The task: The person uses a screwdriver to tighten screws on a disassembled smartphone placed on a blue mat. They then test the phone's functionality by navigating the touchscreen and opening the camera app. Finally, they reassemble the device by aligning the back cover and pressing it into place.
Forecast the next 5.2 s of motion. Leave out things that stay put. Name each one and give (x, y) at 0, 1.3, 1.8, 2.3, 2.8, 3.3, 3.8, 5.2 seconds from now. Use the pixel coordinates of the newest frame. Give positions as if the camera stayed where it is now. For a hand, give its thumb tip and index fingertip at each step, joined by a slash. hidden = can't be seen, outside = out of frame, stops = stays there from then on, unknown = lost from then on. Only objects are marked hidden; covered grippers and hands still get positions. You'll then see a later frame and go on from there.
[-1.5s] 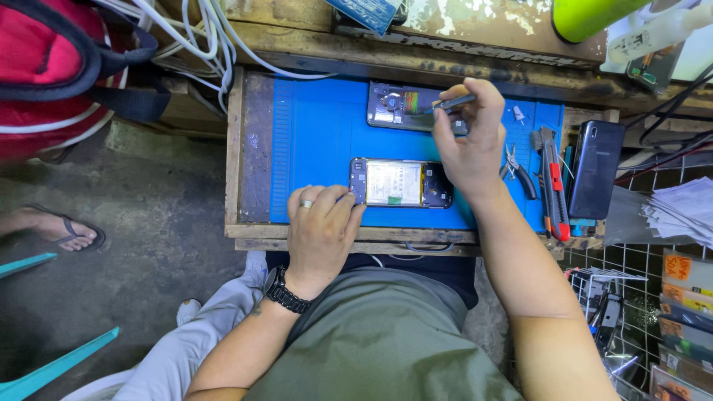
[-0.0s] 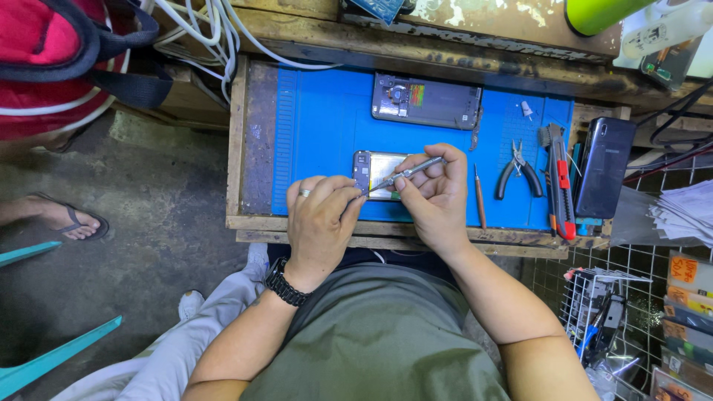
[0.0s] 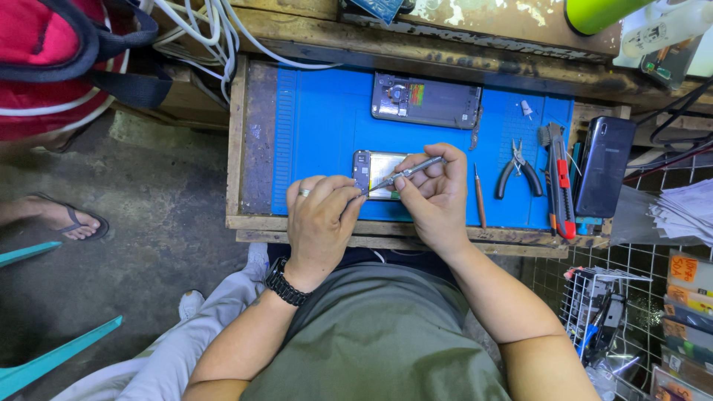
silver precision screwdriver: (405, 174) (406, 176) (389, 180) hidden hidden hidden hidden (395, 186)
left hand: (363, 200)/(357, 192) (362, 200)/(359, 189) (348, 195)/(346, 183) (340, 194)/(341, 182) (339, 194)/(339, 183) (339, 194)/(340, 184) (346, 197)/(345, 188) (363, 204)/(356, 195)
right hand: (400, 182)/(426, 149) (401, 186)/(430, 151) (384, 189)/(406, 165) (370, 202)/(387, 198) (348, 194)/(369, 184) (356, 192)/(373, 182) (381, 190)/(379, 177) (390, 199)/(417, 163)

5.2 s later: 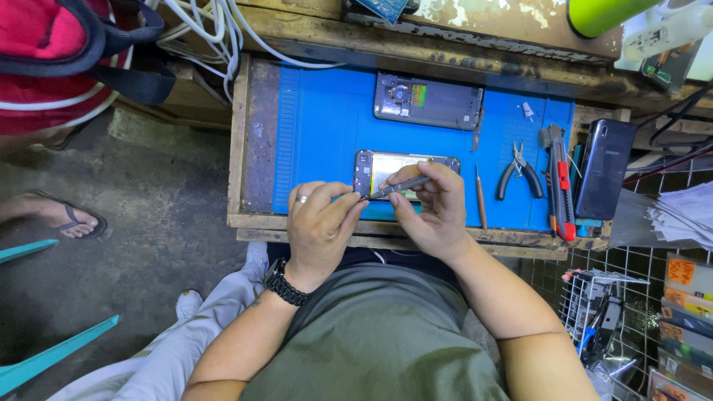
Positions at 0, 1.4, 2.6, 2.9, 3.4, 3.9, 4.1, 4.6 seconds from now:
silver precision screwdriver: (398, 187) hidden hidden hidden (416, 129) (495, 215) (489, 215) (477, 206)
left hand: (365, 205)/(359, 196) (365, 206)/(355, 185) (367, 207)/(358, 188) (366, 207)/(356, 190) (367, 212)/(357, 191) (396, 214)/(402, 181) (395, 216)/(409, 175) (394, 215)/(404, 163)
right hand: (392, 200)/(420, 165) (367, 154)/(384, 141) (376, 149)/(386, 142) (369, 145)/(392, 140) (420, 142)/(425, 127) (496, 222)/(506, 216) (485, 225)/(494, 216) (470, 225)/(482, 205)

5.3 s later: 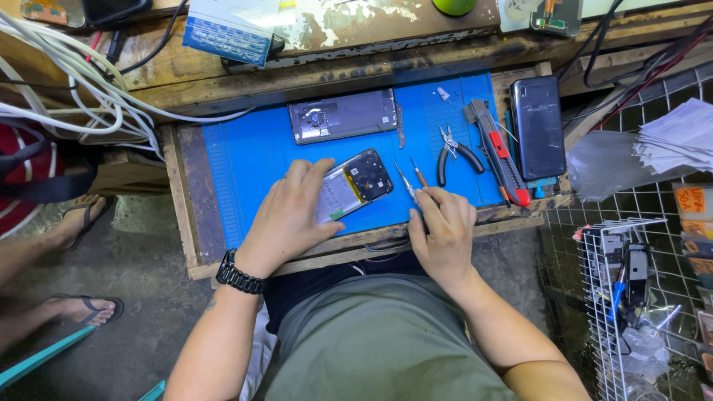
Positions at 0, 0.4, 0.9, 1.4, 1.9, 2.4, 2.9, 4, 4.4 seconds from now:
smartphone with back cover removed: (345, 187) (306, 173) (321, 182) (331, 184) (332, 185) (328, 187) stops
left hand: (338, 229)/(329, 162) (305, 210)/(313, 156) (280, 197)/(345, 176) (286, 200)/(342, 172) (286, 196)/(338, 174) (283, 197)/(330, 175) (284, 200)/(338, 178) stops
right hand: (414, 213)/(419, 192) (407, 208)/(410, 187) (368, 187)/(355, 174) (345, 214)/(356, 145) (341, 201)/(359, 129) (347, 196)/(344, 164) (348, 172)/(343, 152) (352, 236)/(358, 218) (353, 245)/(347, 237)

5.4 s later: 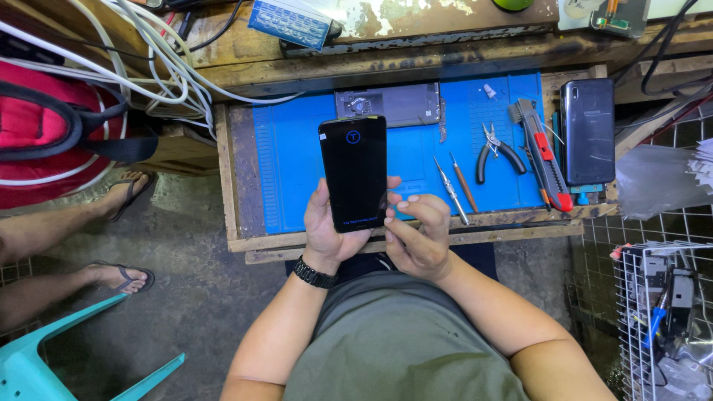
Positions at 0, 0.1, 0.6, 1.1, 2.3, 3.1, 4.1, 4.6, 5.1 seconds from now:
smartphone with back cover removed: (354, 174) (356, 174) (364, 136) (379, 42) (381, 59) (377, 60) (380, 62) (380, 59) (386, 60)
left hand: (316, 179)/(374, 162) (317, 179)/(375, 160) (316, 145)/(391, 128) (318, 60)/(412, 40) (325, 69)/(407, 55) (324, 67)/(407, 58) (326, 69)/(404, 62) (329, 68)/(392, 44) (333, 63)/(389, 47)
right hand: (388, 228)/(387, 219) (389, 228)/(388, 219) (400, 227)/(405, 216) (398, 223)/(404, 208) (390, 204)/(401, 173) (374, 176)/(389, 133) (371, 189)/(372, 163) (412, 94)/(432, 73) (423, 76)/(428, 75)

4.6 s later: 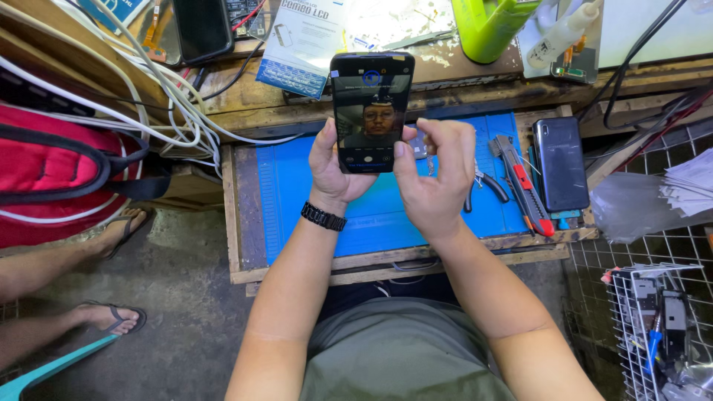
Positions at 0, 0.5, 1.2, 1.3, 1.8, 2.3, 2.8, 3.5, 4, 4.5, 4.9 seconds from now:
smartphone with back cover removed: (371, 113) (375, 112) (328, 95) (328, 96) (373, 105) (363, 144) (360, 148) (365, 210) (370, 206) stops
left hand: (327, 121)/(381, 100) (329, 116)/(378, 102) (292, 109)/(356, 95) (292, 111)/(358, 97) (330, 129)/(378, 103) (339, 173)/(368, 144) (339, 173)/(367, 146) (370, 237)/(365, 203) (373, 237)/(367, 203) (370, 228)/(359, 191) (335, 202)/(358, 179)
right hand: (400, 143)/(416, 126) (408, 127)/(413, 126) (368, 178)/(359, 147) (367, 180)/(360, 149) (383, 212)/(377, 195) (388, 215)/(390, 187) (396, 214)/(401, 186) (444, 215)/(448, 197) (441, 190)/(439, 178) (460, 211)/(460, 201) (460, 209)/(460, 198)

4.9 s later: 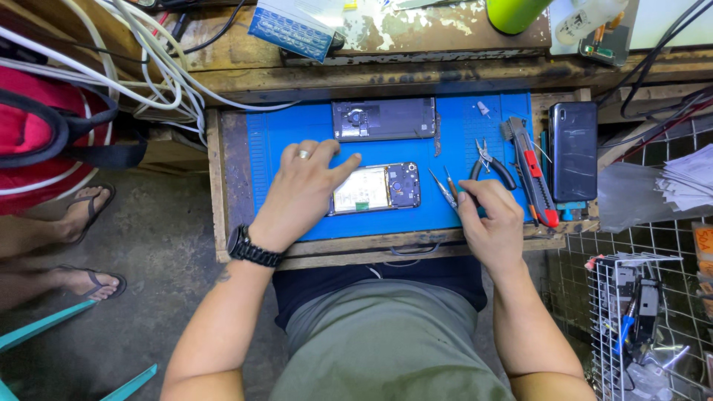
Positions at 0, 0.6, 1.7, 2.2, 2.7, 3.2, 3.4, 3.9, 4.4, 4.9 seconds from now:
silver precision screwdriver: (448, 197) (448, 197) (448, 197) (448, 197) (451, 196) (480, 199) (464, 191) (476, 186) (486, 187) hidden
left hand: (329, 180)/(355, 157) (293, 175)/(311, 152) (267, 183)/(284, 159) (263, 165)/(255, 147) (348, 216)/(343, 174) (356, 204)/(349, 161) (356, 202)/(347, 155) (307, 198)/(297, 165) (329, 176)/(327, 155) (367, 213)/(364, 174)
right hand: (461, 195)/(463, 183) (464, 193)/(465, 183) (463, 196)/(463, 187) (458, 200)/(458, 188) (452, 211)/(455, 195) (472, 197)/(483, 181) (448, 192)/(462, 169) (464, 190)/(502, 158) (463, 189)/(501, 150) (468, 185)/(470, 161)

